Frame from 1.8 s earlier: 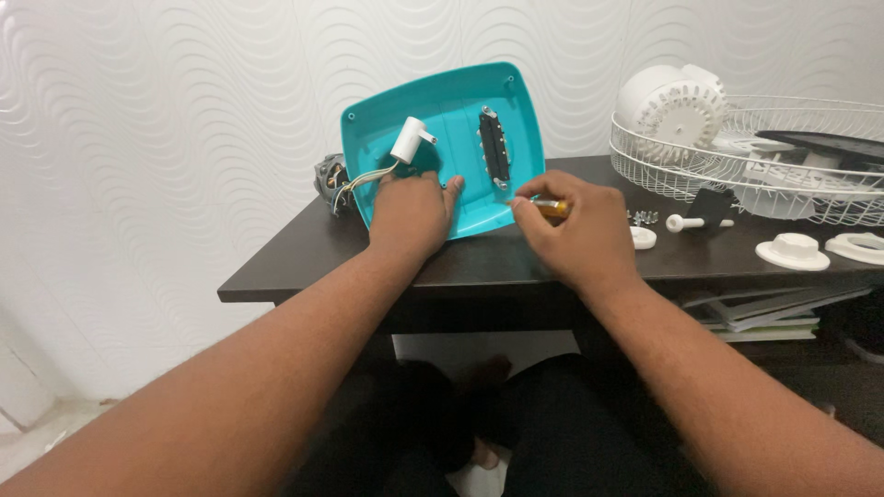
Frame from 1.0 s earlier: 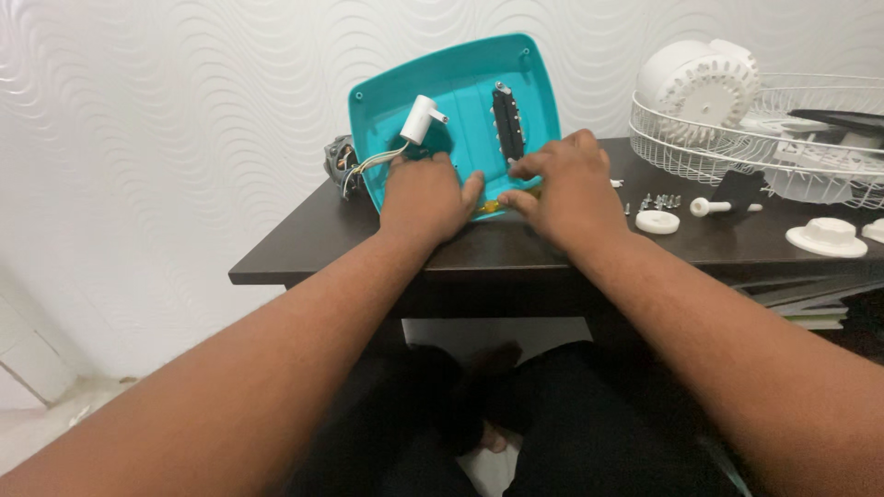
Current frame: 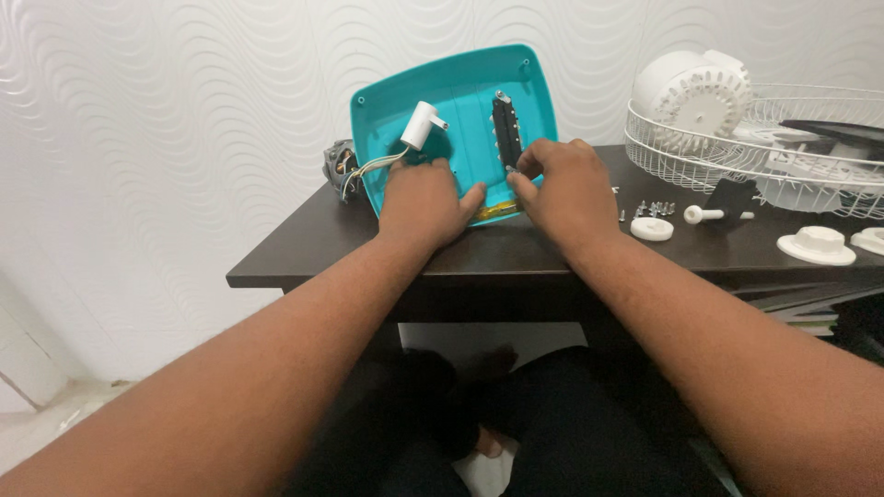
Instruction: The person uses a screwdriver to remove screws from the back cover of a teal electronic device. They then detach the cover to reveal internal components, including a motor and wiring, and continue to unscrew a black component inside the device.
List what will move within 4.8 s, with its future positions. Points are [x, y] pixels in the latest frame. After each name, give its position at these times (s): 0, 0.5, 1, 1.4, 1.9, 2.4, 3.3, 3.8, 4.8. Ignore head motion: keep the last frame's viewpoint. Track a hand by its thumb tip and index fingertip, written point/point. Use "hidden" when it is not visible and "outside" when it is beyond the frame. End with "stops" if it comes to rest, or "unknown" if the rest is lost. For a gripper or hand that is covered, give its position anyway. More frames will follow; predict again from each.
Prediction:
yellow-handled screwdriver: [488, 211] [488, 211] [488, 211] [488, 211] [488, 211] [513, 198] [584, 137] [584, 130] [557, 98]
small metal screw: [510, 170] [553, 181] [591, 192] [617, 199] hidden hidden hidden hidden hidden
left hand: [483, 191]/[440, 186] [482, 190]/[440, 187] [482, 185]/[438, 178] [482, 185]/[438, 179] [482, 186]/[438, 180] [480, 181]/[439, 178] [514, 125]/[506, 107] [530, 117]/[496, 119] [528, 132]/[505, 110]
right hand: [515, 181]/[524, 169] [543, 156]/[540, 144] [614, 157]/[623, 152] [620, 202]/[628, 190] [547, 182]/[545, 170] [520, 208]/[522, 192] [596, 138]/[591, 135] [586, 133]/[587, 114] [541, 87]/[543, 99]

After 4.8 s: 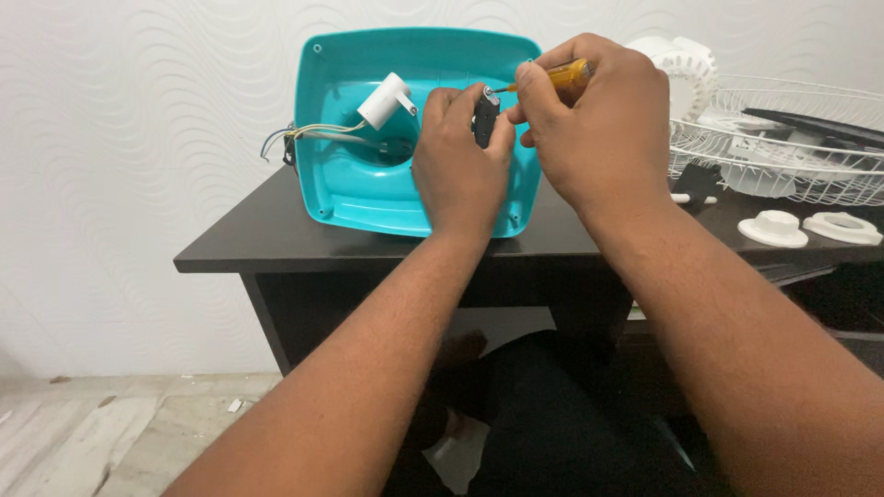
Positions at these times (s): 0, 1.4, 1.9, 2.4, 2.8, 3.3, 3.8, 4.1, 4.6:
right hand: [526, 67]/[527, 81] [525, 97]/[524, 79] [500, 74]/[521, 78] [497, 75]/[521, 78] [493, 69]/[515, 75] [504, 77]/[522, 78] [509, 75]/[530, 78] [508, 84]/[514, 70] [521, 89]/[523, 71]

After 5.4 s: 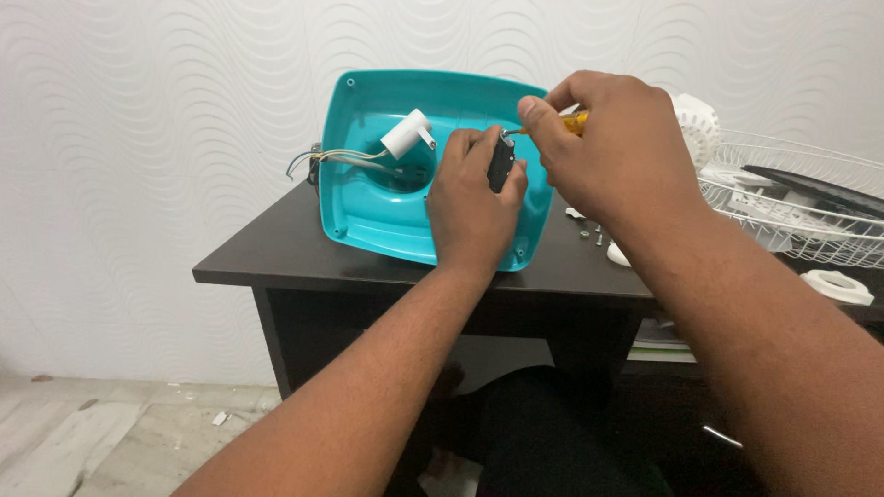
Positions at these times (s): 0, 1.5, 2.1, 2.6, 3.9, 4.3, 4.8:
yellow-handled screwdriver: [557, 124] [518, 110] [522, 119] [524, 115] [516, 119] [516, 115] [529, 122]
right hand: [529, 118]/[547, 125] [507, 131]/[529, 136] [509, 133]/[530, 142] [507, 133]/[531, 133] [505, 137]/[531, 128] [507, 135]/[533, 139] [511, 135]/[536, 146]

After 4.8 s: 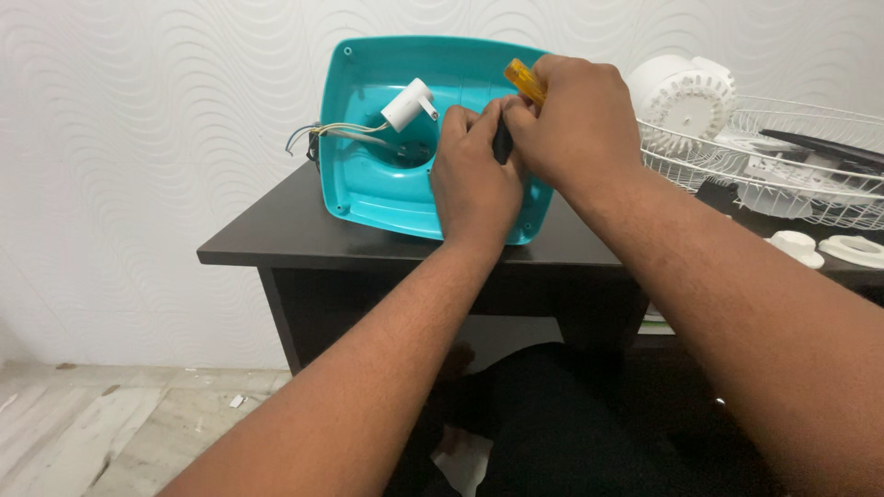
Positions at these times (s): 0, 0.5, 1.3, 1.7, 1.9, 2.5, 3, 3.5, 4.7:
yellow-handled screwdriver: [532, 87] [533, 84] [528, 85] [533, 91] [529, 97] [526, 105] [523, 121] [522, 111] [527, 99]
left hand: [522, 142]/[504, 103] [524, 147]/[504, 103] [528, 142]/[498, 104] [527, 142]/[495, 105] [527, 141]/[501, 110] [523, 152]/[501, 121] [527, 144]/[500, 104] [527, 148]/[502, 134] [525, 146]/[503, 126]
right hand: [514, 102]/[540, 113] [512, 100]/[533, 104] [511, 110]/[534, 93] [514, 110]/[523, 80] [521, 115]/[527, 84] [518, 119]/[531, 86] [522, 124]/[523, 89] [517, 127]/[519, 97] [516, 120]/[520, 88]

